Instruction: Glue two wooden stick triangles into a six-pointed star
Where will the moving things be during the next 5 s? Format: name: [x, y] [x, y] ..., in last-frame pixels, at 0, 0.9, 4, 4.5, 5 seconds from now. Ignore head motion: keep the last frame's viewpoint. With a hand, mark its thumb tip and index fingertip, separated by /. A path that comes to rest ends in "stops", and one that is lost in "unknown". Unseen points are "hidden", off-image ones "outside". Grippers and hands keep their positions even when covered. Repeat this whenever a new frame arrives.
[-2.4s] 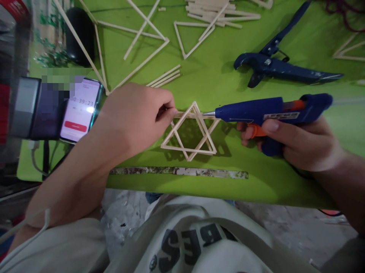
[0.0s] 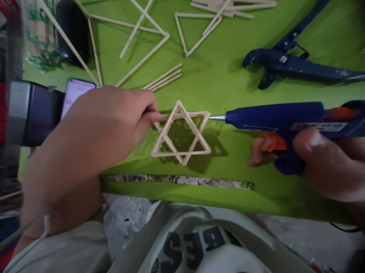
blue hot glue gun: [299, 123] [287, 129] [280, 128] stops
right hand: [292, 134]/[265, 151] [270, 138]/[255, 156] [260, 138]/[267, 165] stops

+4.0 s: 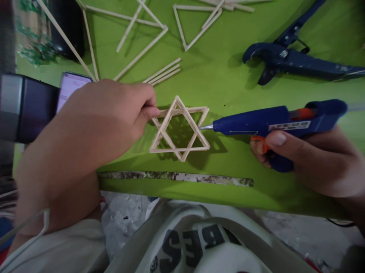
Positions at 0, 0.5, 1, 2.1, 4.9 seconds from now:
left hand: [151, 109]/[144, 116] [152, 109]/[145, 118] [151, 110]/[144, 118] [150, 108]/[143, 116] [161, 102]/[151, 114]
right hand: [260, 133]/[266, 161] [261, 133]/[266, 160] [260, 132]/[265, 159] [261, 135]/[257, 157] unknown

